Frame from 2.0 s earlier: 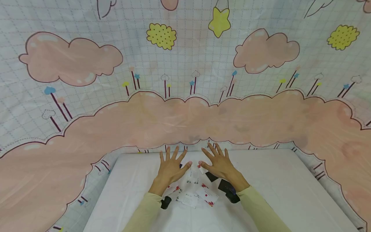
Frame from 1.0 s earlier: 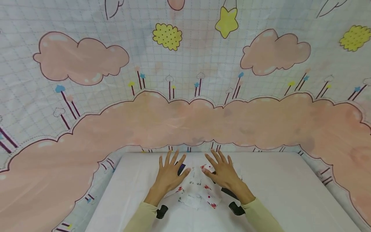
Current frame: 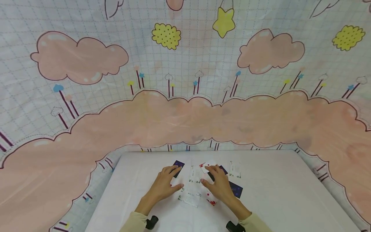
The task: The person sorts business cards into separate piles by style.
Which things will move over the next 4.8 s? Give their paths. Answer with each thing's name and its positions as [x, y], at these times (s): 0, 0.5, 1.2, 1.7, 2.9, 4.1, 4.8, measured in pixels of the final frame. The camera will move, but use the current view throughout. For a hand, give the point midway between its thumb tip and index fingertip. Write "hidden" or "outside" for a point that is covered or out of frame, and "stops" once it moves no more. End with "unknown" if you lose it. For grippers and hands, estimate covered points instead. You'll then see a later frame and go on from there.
left hand: [179, 176] [178, 188] [179, 192] [178, 193] [178, 193] [173, 201] [172, 202]
right hand: [199, 173] [196, 188] [193, 197] [192, 199] [193, 199] [191, 202] [189, 201]

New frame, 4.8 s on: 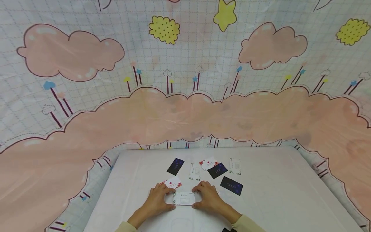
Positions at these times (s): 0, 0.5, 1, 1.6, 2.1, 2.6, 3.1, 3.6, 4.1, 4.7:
left hand: [171, 200] [171, 199] [172, 188] [182, 177] [186, 174] stops
right hand: [189, 199] [189, 199] [195, 186] [198, 168] [195, 164] stops

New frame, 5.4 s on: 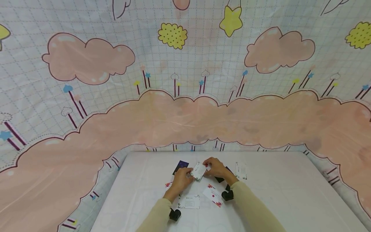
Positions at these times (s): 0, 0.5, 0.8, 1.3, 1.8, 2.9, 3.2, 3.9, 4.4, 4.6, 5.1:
white business card with green leaf pattern: [199, 171] [198, 171] [197, 169] [196, 168] [197, 169] [197, 181] [195, 185] [190, 190] [189, 192] stops
left hand: [190, 174] [192, 174] [190, 172] [188, 171] [187, 172] [185, 183] [183, 186] [178, 194] [177, 196] stops
right hand: [199, 170] [199, 171] [198, 168] [195, 166] [197, 167] [201, 180] [199, 186] [194, 194] [193, 197] stops

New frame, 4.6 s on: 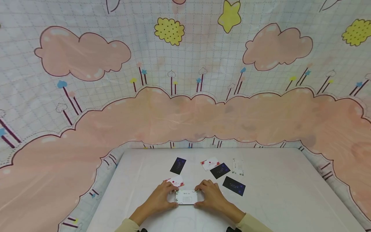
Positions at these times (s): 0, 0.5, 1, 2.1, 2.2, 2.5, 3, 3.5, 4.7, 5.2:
left hand: [174, 197] [173, 198] [173, 198] [182, 177] [184, 175] [193, 171] [207, 166] [218, 165] [226, 167] [229, 170]
right hand: [191, 198] [190, 198] [190, 199] [207, 178] [210, 176] [220, 171] [231, 166] [236, 164] stops

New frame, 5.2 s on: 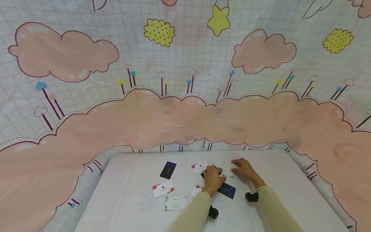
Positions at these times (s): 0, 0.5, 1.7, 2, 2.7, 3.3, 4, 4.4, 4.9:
white business card with green leaf pattern: [228, 169] [227, 169] [228, 169] [228, 168] [223, 166] [219, 169] [209, 170] [200, 174] [190, 180]
left hand: [220, 173] [220, 174] [221, 172] [220, 171] [213, 168] [211, 172] [200, 173] [192, 177] [180, 182]
right hand: [228, 166] [228, 167] [229, 167] [229, 165] [227, 165] [222, 167] [211, 168] [203, 173] [196, 179]

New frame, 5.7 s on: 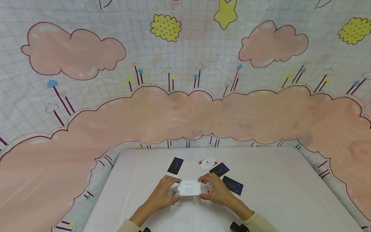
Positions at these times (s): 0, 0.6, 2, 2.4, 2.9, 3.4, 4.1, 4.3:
white business card with green leaf pattern: [189, 188] [184, 190] [182, 193] stops
left hand: [177, 188] [172, 190] [171, 193] [171, 193] [170, 194] [169, 191] [168, 180] [173, 179]
right hand: [194, 188] [189, 191] [187, 194] [188, 194] [188, 194] [190, 190] [203, 177] [206, 177]

